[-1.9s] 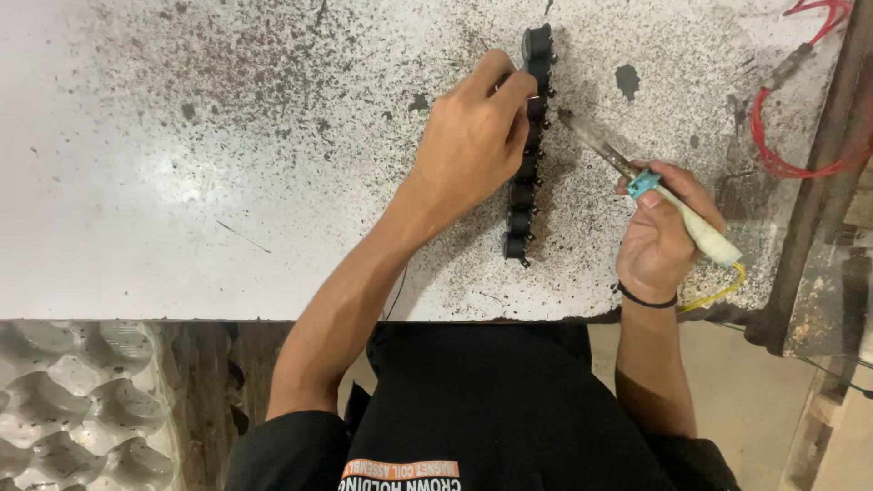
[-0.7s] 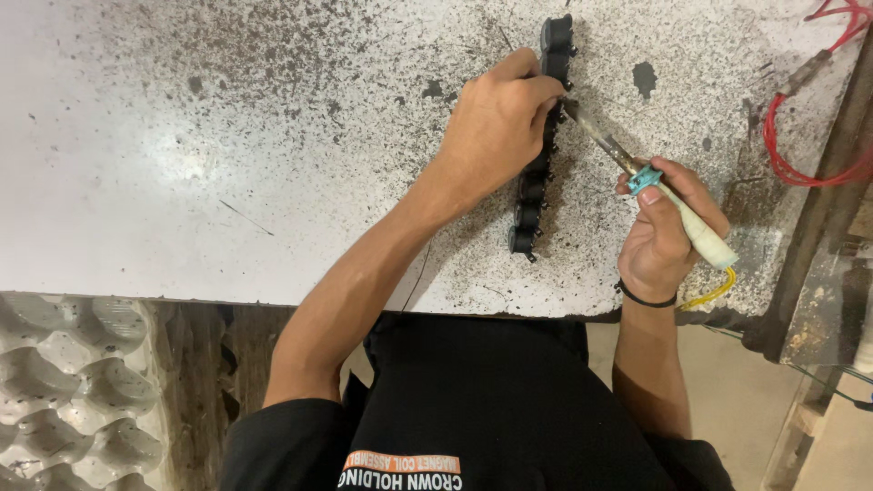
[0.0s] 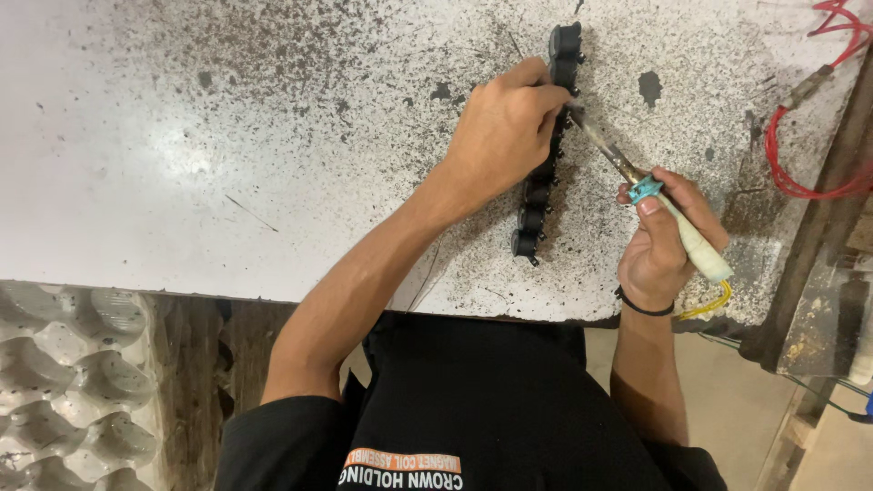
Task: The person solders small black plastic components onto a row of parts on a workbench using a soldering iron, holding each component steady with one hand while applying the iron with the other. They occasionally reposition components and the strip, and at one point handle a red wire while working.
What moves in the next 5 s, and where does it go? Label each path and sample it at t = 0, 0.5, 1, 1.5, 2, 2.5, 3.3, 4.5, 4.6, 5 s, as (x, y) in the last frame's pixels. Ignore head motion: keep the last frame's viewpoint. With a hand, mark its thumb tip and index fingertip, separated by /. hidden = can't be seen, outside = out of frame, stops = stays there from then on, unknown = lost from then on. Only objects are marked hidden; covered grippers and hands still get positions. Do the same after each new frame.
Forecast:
white soldering iron with teal collar: (647, 190) (655, 188) (650, 191) (664, 196) (649, 205) (621, 207) (619, 206) (647, 210) (660, 216) (687, 265)
short piece of solder wire: (569, 104) hidden hidden hidden (527, 93) (544, 113) (545, 111) (535, 102) (524, 108) hidden
left hand: (555, 104)/(564, 97) (556, 107)/(560, 104) (555, 103)/(561, 101) (555, 100)/(559, 93) (512, 103)/(521, 94) (528, 120)/(537, 110) (525, 121)/(539, 111) (511, 114)/(524, 103) (498, 116)/(516, 104) (505, 93)/(516, 96)
right hand: (654, 201)/(658, 174) (658, 202)/(666, 173) (660, 201)/(668, 171) (671, 207)/(679, 178) (647, 220)/(665, 193) (604, 228)/(625, 200) (601, 224)/(623, 196) (639, 227)/(658, 203) (649, 236)/(671, 211) (698, 280)/(701, 257)

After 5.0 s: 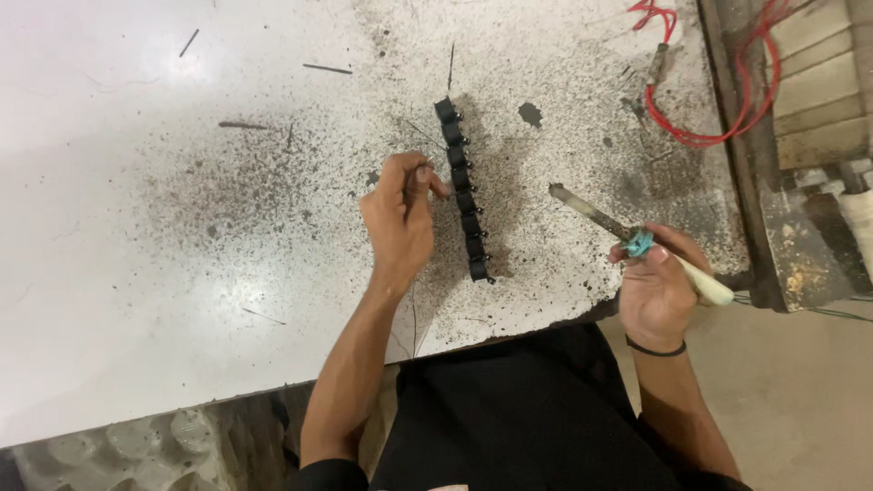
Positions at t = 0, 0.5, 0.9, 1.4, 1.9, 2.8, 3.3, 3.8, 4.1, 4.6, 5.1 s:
white soldering iron with teal collar: (638, 243) (667, 252) (825, 307) (838, 205) stops
blue soldering iron with short cream collar: hidden hidden outside outside outside outside outside (732, 240) (626, 244) (524, 215) (589, 161)
short piece of solder wire: hidden hidden hidden hidden hidden hidden hidden hidden (652, 277) (586, 219) (532, 187)
left hand: (423, 166)/(433, 165) (430, 162)/(435, 157) (430, 174)/(437, 173) (444, 171)/(449, 168) (474, 171)/(478, 163) (490, 166)/(496, 160) (490, 166)/(494, 158) (508, 191)/(525, 186) (634, 279)/(643, 267) (565, 229)/(577, 224) (483, 239)/(503, 221)
right hand: (662, 252)/(657, 231) (694, 255)/(680, 233) (843, 321)/(818, 293) (810, 255)/(807, 236) outside outside outside (863, 189)/(867, 193) (646, 265)/(660, 240) (511, 304)/(510, 301) (679, 164)/(597, 116)

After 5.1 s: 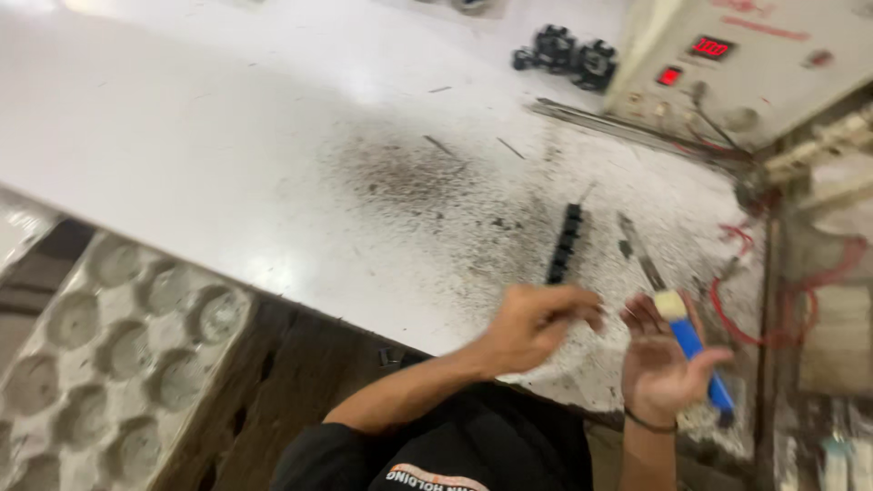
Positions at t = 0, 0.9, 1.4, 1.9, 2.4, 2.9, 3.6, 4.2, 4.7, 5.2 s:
blue soldering iron with short cream collar: (670, 307) (645, 329) (631, 333) (628, 331) (631, 330) stops
short piece of solder wire: (615, 305) (569, 259) stops
left hand: (573, 310)/(598, 303) (554, 257)/(561, 256) (551, 265)/(564, 263) (550, 265)/(560, 261) (559, 265)/(563, 263) (557, 266)/(563, 263) (554, 266)/(560, 263) (553, 265)/(560, 262) (554, 259)/(557, 256) (560, 258)/(562, 255)
right hand: (730, 354)/(677, 293) (654, 334)/(645, 321) (620, 333)/(621, 327) (619, 332)/(617, 326) (621, 332)/(616, 327) (626, 331)/(619, 326) (628, 332)/(620, 325) (628, 332)/(621, 326) (611, 316)/(604, 312) (615, 319)/(606, 311)

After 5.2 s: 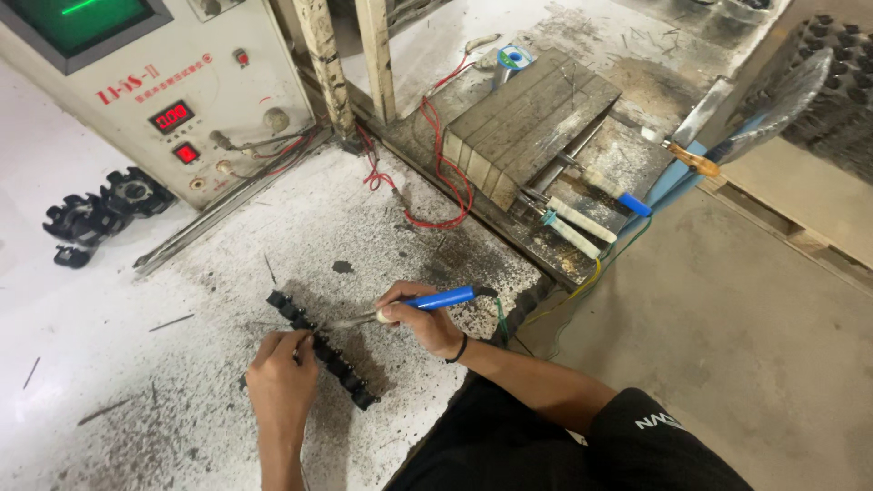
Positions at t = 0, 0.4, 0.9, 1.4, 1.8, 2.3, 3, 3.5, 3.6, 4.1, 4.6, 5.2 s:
blue soldering iron with short cream collar: (389, 314) (425, 319) (422, 323) (422, 321) (418, 313) (423, 316) (419, 319) (418, 319) (421, 317) (421, 321) (442, 339) (437, 340)
short piece of solder wire: (314, 331) (309, 338) (334, 346) (339, 344) (333, 339) (336, 340) (332, 345) (334, 344) (332, 340) (337, 344) (343, 358) (348, 361)
left hand: (305, 334)/(304, 330) (303, 350)/(303, 342) (328, 356)/(329, 348) (332, 351)/(336, 348) (328, 349)/(330, 340) (332, 348)/(333, 344) (327, 354)/(328, 345) (328, 352)/(327, 345) (330, 352)/(330, 346) (330, 348)/(330, 345) (336, 375)/(339, 363) (343, 369)/(343, 365)
right hand: (388, 308)/(380, 310) (430, 312)/(422, 308) (426, 314)/(419, 313) (425, 314)/(417, 313) (419, 306)/(412, 308) (426, 306)/(417, 307) (422, 313)/(415, 313) (422, 311)/(415, 311) (424, 311)/(416, 311) (425, 314)/(417, 312) (447, 332)/(439, 328) (442, 331)/(435, 329)

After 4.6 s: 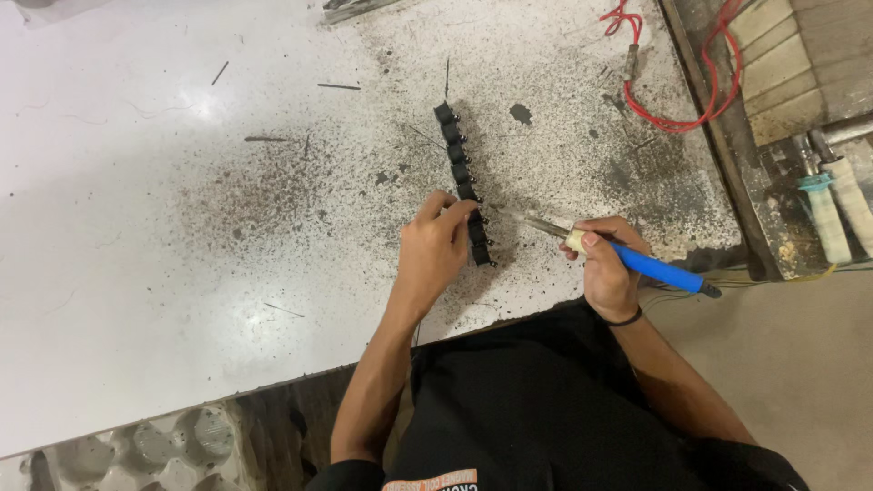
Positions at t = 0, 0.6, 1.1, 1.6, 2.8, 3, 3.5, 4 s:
short piece of solder wire: (479, 205) (479, 210) (482, 207) (479, 202) (479, 206) (480, 205) (459, 208) (484, 229)
left hand: (463, 216)/(472, 207) (471, 214)/(472, 211) (467, 217)/(475, 205) (472, 207)/(475, 202) (470, 216)/(473, 211) (470, 216)/(471, 212) (452, 219)/(453, 211) (475, 236)/(477, 227)
right hand: (590, 237)/(582, 229) (587, 234)/(579, 228) (584, 226)/(574, 222) (583, 221)/(573, 217) (589, 229)/(579, 223) (587, 229)/(578, 223) (604, 235)/(594, 229) (592, 249)/(583, 244)

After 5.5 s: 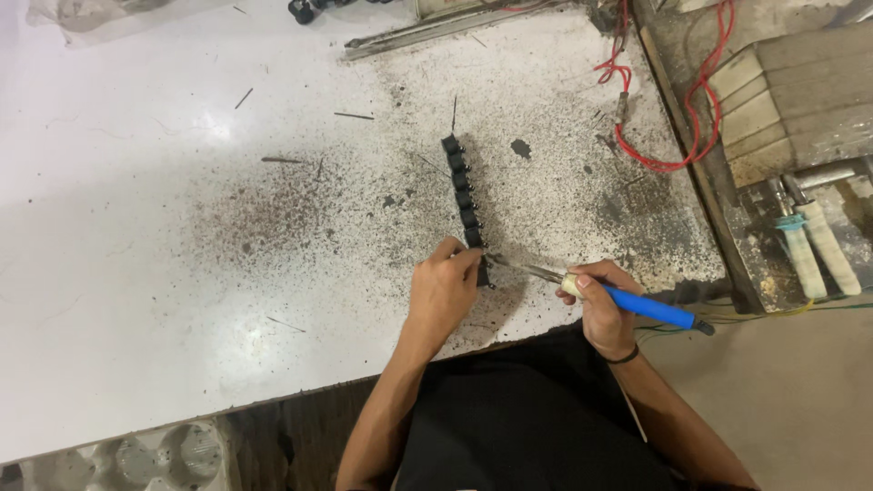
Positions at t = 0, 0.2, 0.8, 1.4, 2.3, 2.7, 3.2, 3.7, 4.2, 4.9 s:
blue soldering iron with short cream collar: (574, 284) (576, 280) (572, 280) (573, 286) (595, 314) (589, 318) (593, 318) (595, 314) (589, 319) (594, 313)
short piece of solder wire: (484, 254) (485, 252) (483, 255) (483, 257) (459, 257) (486, 281) (491, 282) stops
left hand: (475, 261)/(481, 252) (475, 259)/(480, 254) (471, 260)/(477, 252) (475, 262)/(478, 257) (439, 276)/(449, 260) (474, 297)/(483, 282) (481, 293)/(489, 281) stops
right hand: (585, 278)/(577, 274) (586, 274)/(576, 271) (583, 274)/(574, 270) (588, 280)/(579, 273) (611, 307)/(597, 296) (605, 310)/(591, 302) (609, 311)/(594, 303) (609, 305)/(594, 300) (604, 310)/(592, 303) (610, 302)/(596, 295)

